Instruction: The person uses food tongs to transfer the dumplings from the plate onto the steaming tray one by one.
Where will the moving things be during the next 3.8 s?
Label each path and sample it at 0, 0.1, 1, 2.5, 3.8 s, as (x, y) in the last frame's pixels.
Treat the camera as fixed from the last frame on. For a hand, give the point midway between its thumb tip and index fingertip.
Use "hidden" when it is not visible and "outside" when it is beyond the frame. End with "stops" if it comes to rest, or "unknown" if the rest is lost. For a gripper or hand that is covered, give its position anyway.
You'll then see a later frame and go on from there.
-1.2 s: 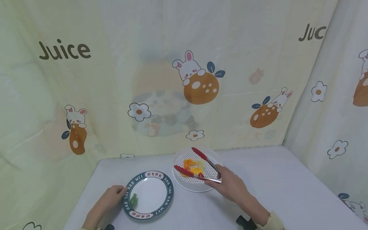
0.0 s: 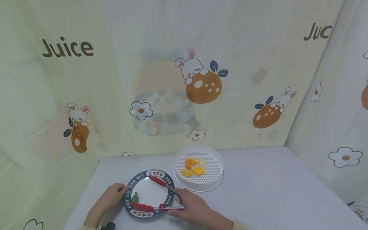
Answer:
red-tipped metal food tongs: (161, 197) (158, 199) (153, 206) (185, 180) (207, 169)
green dumpling: (135, 199) (135, 199) (136, 201) (169, 171) (192, 162)
right hand: (177, 200) (174, 201) (169, 208) (199, 184) (219, 173)

